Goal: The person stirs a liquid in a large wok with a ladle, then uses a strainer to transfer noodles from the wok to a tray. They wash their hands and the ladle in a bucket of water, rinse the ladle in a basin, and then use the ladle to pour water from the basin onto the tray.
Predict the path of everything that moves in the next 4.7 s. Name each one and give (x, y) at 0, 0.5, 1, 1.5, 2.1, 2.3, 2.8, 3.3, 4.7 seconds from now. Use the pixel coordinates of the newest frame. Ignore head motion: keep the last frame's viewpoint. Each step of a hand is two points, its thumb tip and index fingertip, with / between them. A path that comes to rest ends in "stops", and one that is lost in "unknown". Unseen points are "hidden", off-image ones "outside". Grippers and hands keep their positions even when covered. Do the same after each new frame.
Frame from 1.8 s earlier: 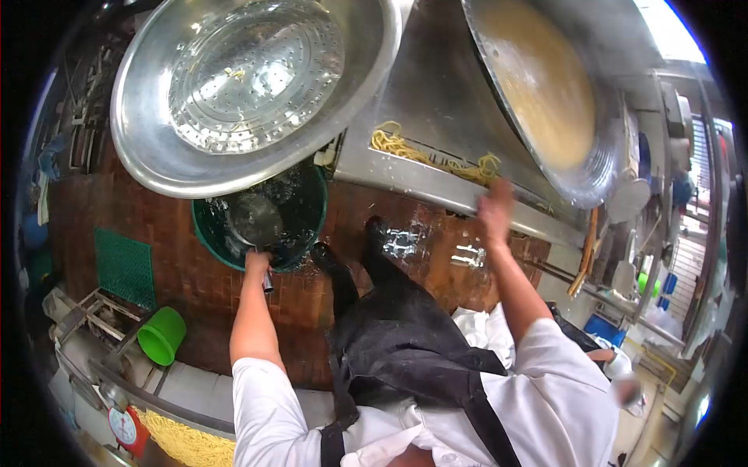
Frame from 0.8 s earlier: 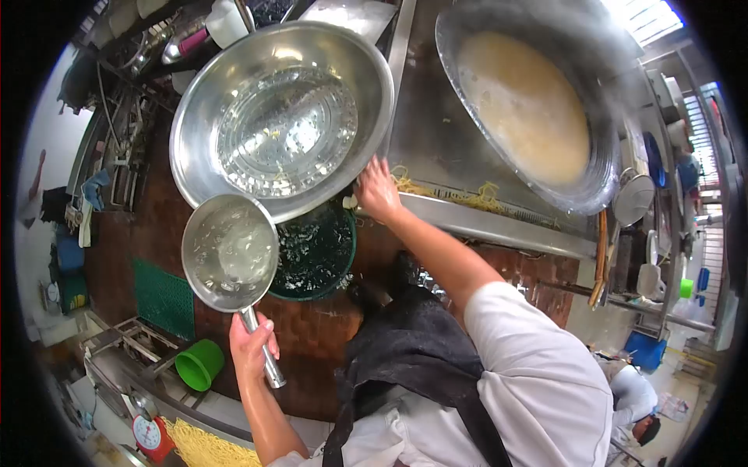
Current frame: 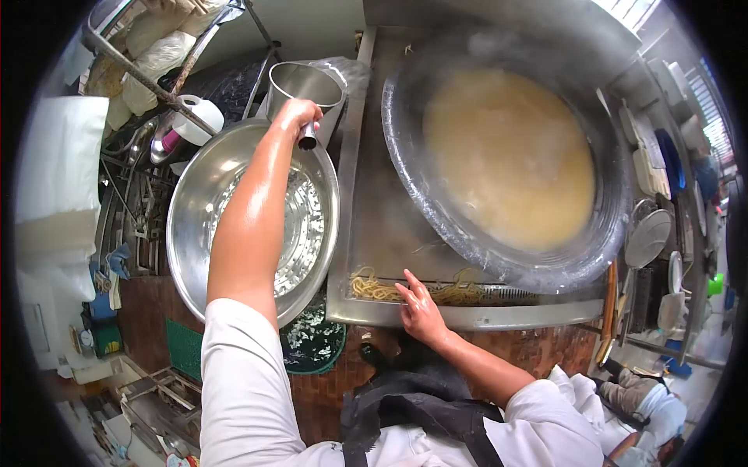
steel water ladle: (305, 93) (305, 106) (320, 151) (239, 208) (241, 346) (259, 336) (305, 323) (289, 350) (667, 250)
left hand: (320, 114)/(318, 117) (309, 148)/(302, 154) (317, 209)/(308, 202) (258, 277)/(245, 265) (259, 375)/(248, 367) (270, 361)/(266, 356) (301, 350)/(299, 344) (306, 389)/(300, 381) (653, 275)/(646, 262)
right hand: (406, 307)/(400, 285) (382, 252)/(384, 229) (360, 168)/(365, 158) (380, 251)/(378, 241) (327, 315)/(337, 291) (357, 319)/(361, 295) (364, 317)/(366, 292) (366, 320)/(370, 294) (636, 247)/(635, 244)

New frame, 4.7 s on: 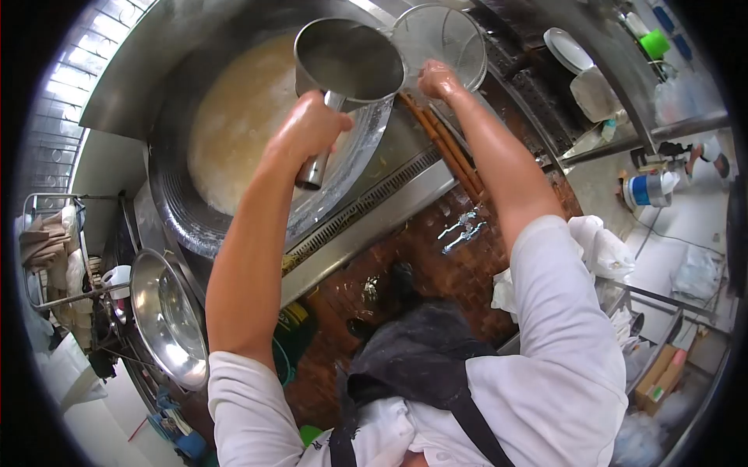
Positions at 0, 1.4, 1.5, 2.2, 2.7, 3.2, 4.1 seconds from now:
steel water ladle: (347, 68) (372, 37) (377, 37) (207, 190) (250, 412) (288, 438) (230, 391)
clump of yellow noodle scraps: (306, 249) (306, 249) (306, 249) (306, 249) (266, 282) (254, 284) (234, 300)
left hand: (346, 120)/(331, 116) (377, 80)/(375, 71) (387, 87)/(376, 64) (241, 262)/(225, 254) (283, 419)/(277, 424) (314, 440)/(310, 442) (258, 409)/(256, 409)
right hand: (420, 78)/(423, 76) (425, 82)/(430, 84) (431, 86)/(431, 89) (419, 163)/(420, 161) (289, 271)/(294, 266) (341, 199)/(347, 183) (257, 293)/(261, 288)

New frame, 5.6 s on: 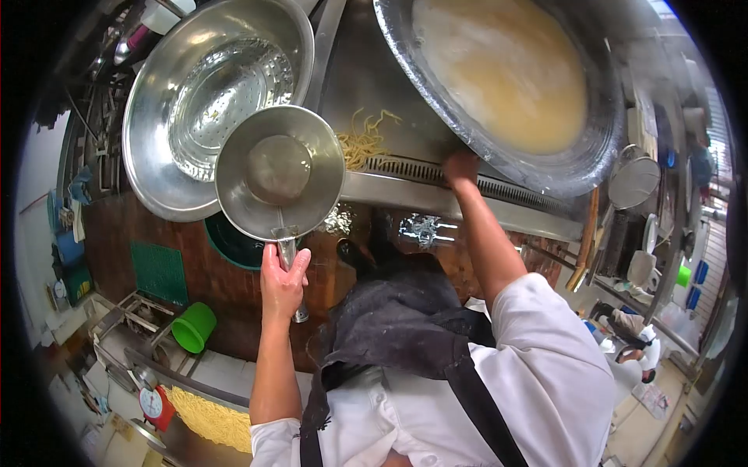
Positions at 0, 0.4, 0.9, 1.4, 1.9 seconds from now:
steel water ladle: (280, 175) (271, 187) (262, 211) (256, 221) (257, 230)
clump of yellow noodle scraps: (362, 141) (351, 140) (338, 142) (345, 152) (324, 147)
left hand: (306, 250)/(295, 246) (301, 258)/(289, 252) (297, 278)/(286, 275) (293, 289)/(282, 287) (293, 295)/(281, 290)
right hand: (450, 154)/(453, 149) (385, 143)/(381, 125) (359, 117)/(358, 97) (390, 169)/(393, 157) (303, 168)/(323, 148)

